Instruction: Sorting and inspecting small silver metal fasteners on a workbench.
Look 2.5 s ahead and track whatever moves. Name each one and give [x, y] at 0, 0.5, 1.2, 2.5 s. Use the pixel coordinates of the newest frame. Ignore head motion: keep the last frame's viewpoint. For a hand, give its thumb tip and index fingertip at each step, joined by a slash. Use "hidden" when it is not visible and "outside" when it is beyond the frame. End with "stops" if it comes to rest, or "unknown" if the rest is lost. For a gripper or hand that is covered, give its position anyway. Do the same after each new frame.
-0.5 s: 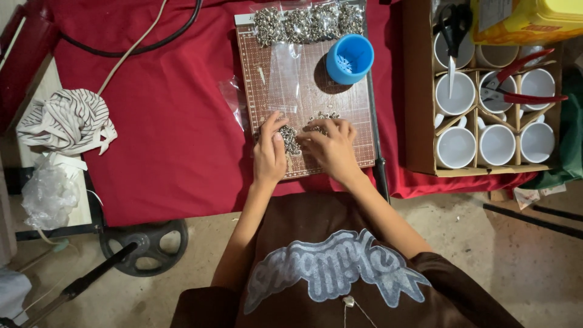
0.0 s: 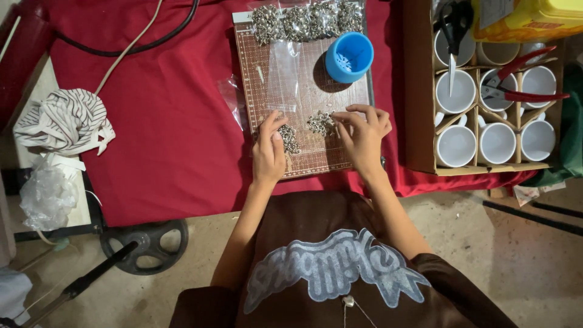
right hand: [338, 125]/[336, 118] [325, 133]/[326, 127] [301, 148]/[301, 142] [305, 143]/[304, 136]

